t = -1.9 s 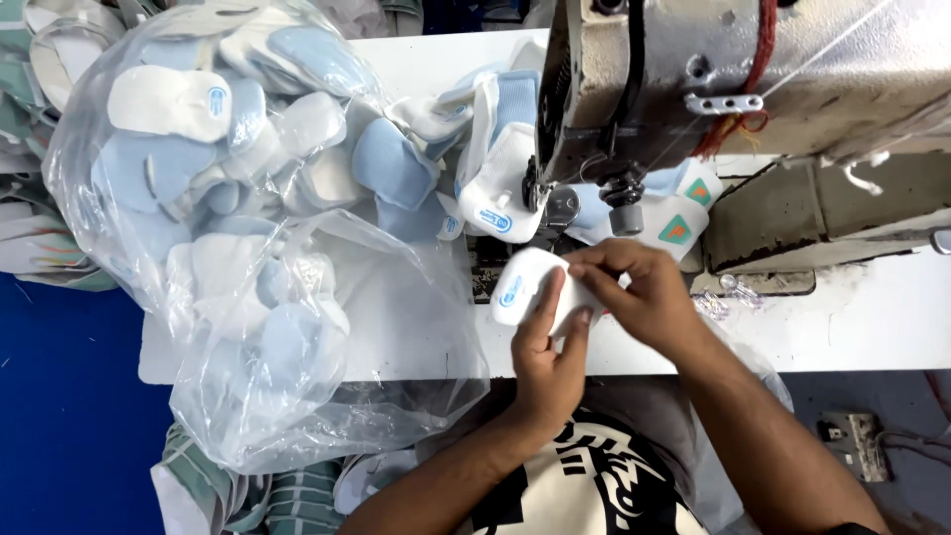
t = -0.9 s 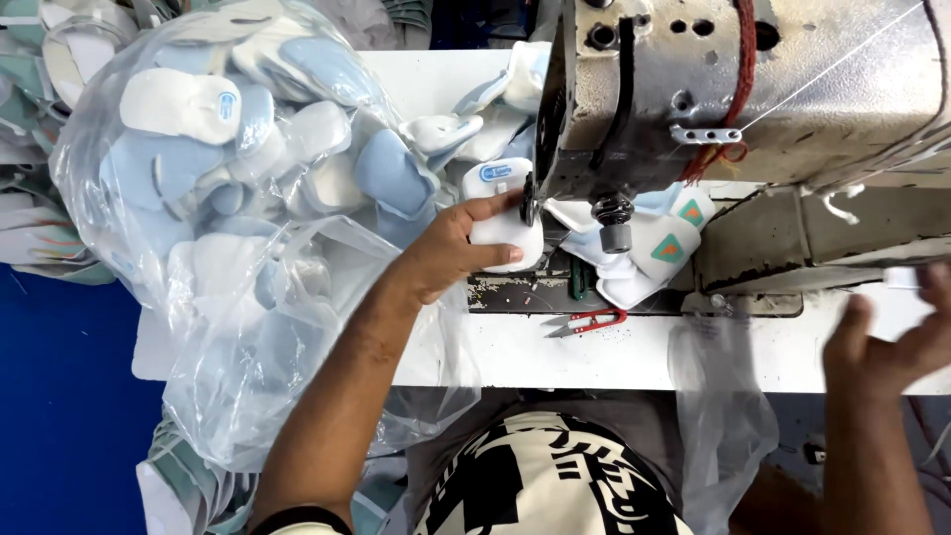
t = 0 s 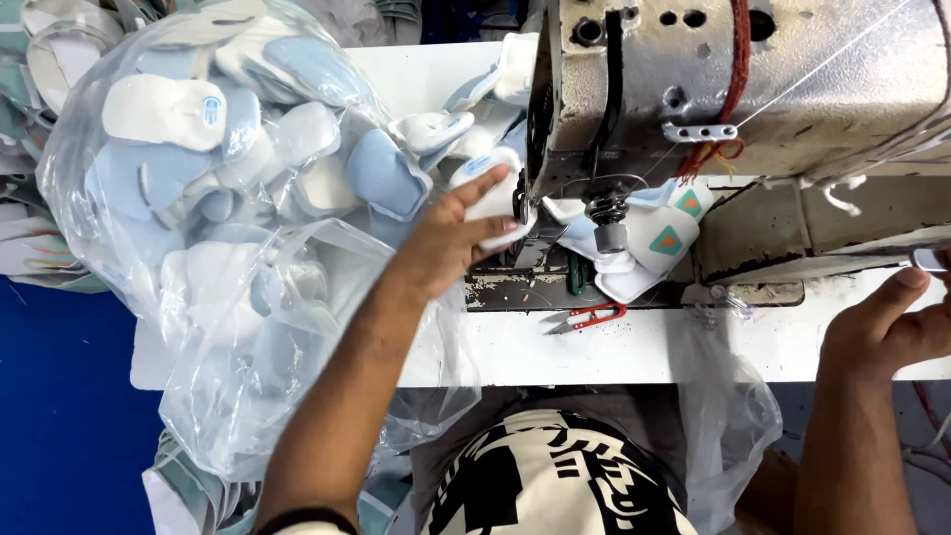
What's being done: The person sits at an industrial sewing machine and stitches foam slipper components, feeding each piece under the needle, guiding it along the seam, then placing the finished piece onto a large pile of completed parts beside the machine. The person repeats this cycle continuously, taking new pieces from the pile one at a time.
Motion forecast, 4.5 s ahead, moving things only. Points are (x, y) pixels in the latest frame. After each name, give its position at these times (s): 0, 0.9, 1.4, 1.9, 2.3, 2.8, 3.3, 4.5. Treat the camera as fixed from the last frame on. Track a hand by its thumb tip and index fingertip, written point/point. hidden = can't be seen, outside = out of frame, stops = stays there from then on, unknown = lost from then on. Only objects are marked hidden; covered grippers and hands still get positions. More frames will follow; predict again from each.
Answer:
white foam slipper piece with blue logo: (490, 198) (484, 225) (479, 225) (479, 220) (479, 216) (479, 214) (498, 258) (499, 210)
left hand: (519, 232)/(516, 176) (525, 264)/(510, 219) (512, 250)/(526, 236) (519, 247)/(521, 228) (521, 237)/(517, 207) (448, 231)/(434, 215) (511, 290)/(507, 264) (522, 240)/(516, 225)
right hand: (912, 275)/(933, 258) (542, 269)/(539, 242) (528, 258)/(528, 243) (541, 249)/(561, 251) (543, 233)/(565, 245) (536, 281)/(538, 265) (531, 273)/(530, 241) (938, 274)/(946, 252)

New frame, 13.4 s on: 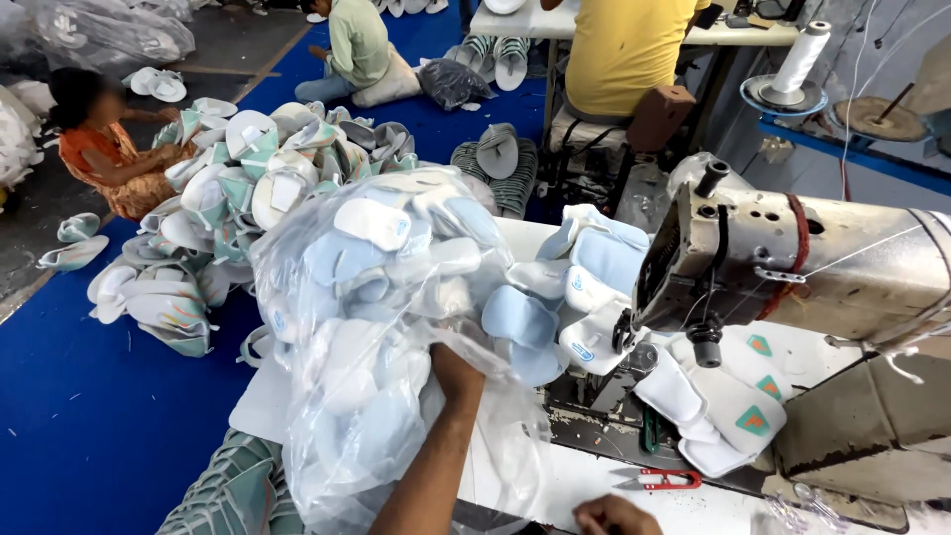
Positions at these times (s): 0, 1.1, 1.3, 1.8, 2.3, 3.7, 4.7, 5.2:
white foam slipper piece with blue logo: hidden (462, 415) (499, 481) (618, 500) (571, 459) (567, 485) (585, 493) (580, 491)
left hand: (473, 344)/(455, 323) (454, 430)/(451, 420) (482, 481)/(468, 457) (595, 502)/(573, 446) (564, 474)/(552, 433) (592, 516)/(601, 487) (587, 525)/(601, 492) (595, 506)/(591, 479)
right hand: (583, 515)/(583, 511) (576, 502)/(577, 497) (591, 486)/(586, 485) (637, 521)/(648, 492) (608, 507)/(587, 492) (595, 516)/(598, 482) (617, 510)/(613, 505) (618, 503)/(616, 494)

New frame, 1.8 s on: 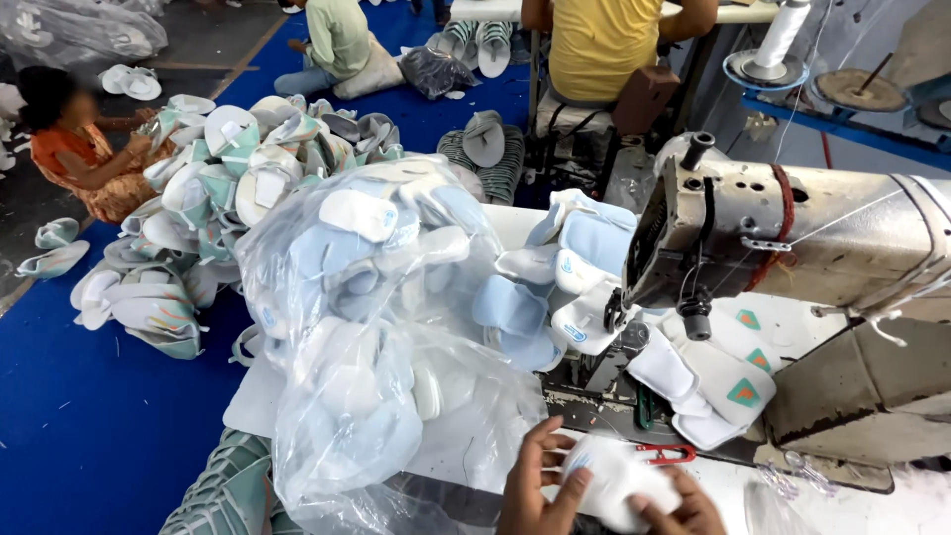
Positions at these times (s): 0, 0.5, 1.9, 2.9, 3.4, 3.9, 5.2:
white foam slipper piece with blue logo: (618, 481) (569, 443) (568, 471) (586, 477) (581, 476) (582, 475) (587, 483)
left hand: (594, 483)/(571, 430) (562, 457)/(549, 417) (593, 499)/(601, 470) (588, 508)/(601, 474) (597, 489)/(592, 464) (597, 522)/(584, 480) (601, 518)/(609, 496)
right hand: (638, 502)/(647, 473) (607, 488)/(586, 474) (596, 499)/(598, 466) (618, 492)/(614, 488) (618, 486)/(617, 476) (635, 487)/(624, 480) (613, 521)/(630, 520)

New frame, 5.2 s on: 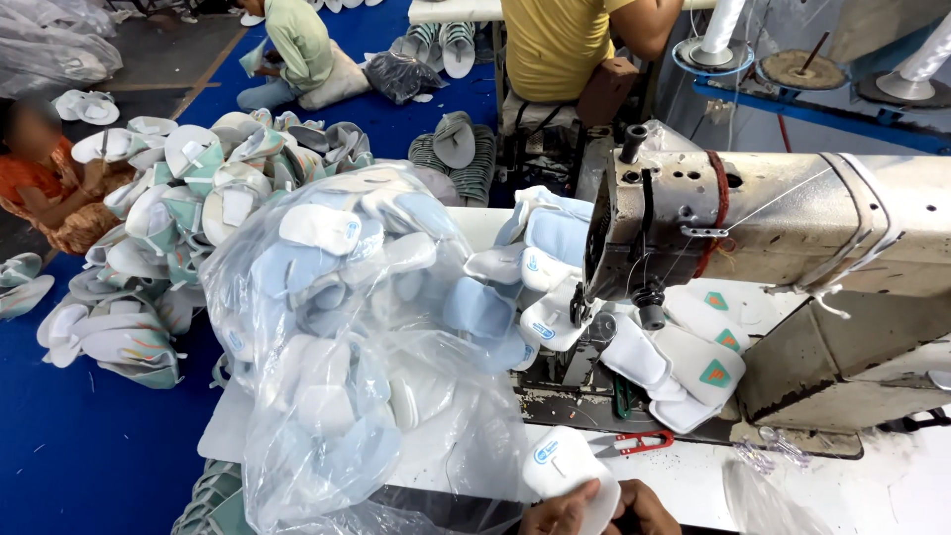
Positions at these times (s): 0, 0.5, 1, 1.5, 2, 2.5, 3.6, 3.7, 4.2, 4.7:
right hand: (597, 513)/(614, 511) (611, 502)/(617, 492) (832, 494)/(839, 461) (895, 456)/(876, 422) (605, 497)/(599, 489) (612, 488)/(603, 483) stops

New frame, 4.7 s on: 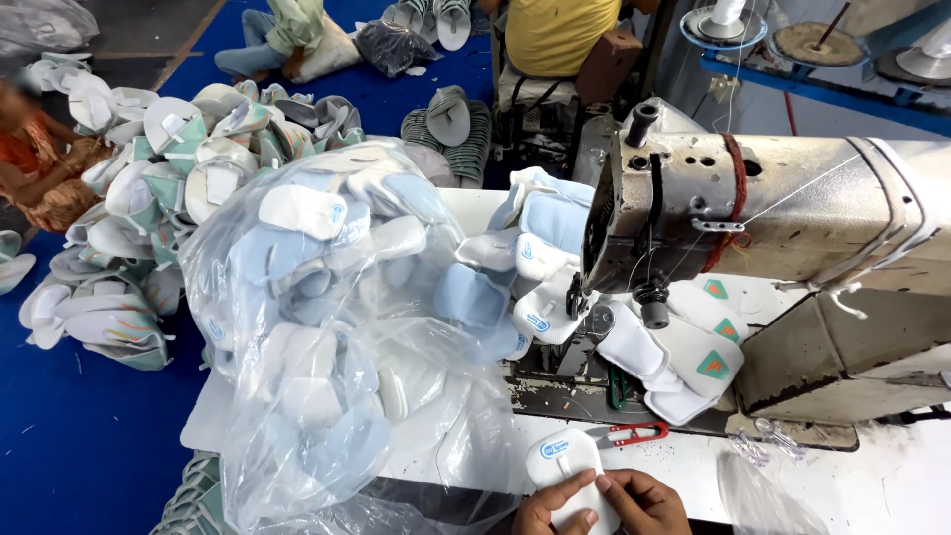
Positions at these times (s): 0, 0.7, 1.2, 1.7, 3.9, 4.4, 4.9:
white foam slipper piece with blue logo: (571, 479) (569, 476) (573, 432) (549, 349) (529, 323) (536, 332) (539, 312)
left hand: (589, 515)/(593, 479) (588, 511)/(591, 473) (601, 464)/(598, 427) (581, 363)/(551, 329) (519, 327)/(496, 314) (540, 348)/(528, 319) (548, 328)/(516, 305)
right hand: (606, 484)/(598, 480) (605, 479)/(598, 478) (617, 431)/(608, 427) (583, 333)/(589, 331) (921, 459)/(934, 441) unknown

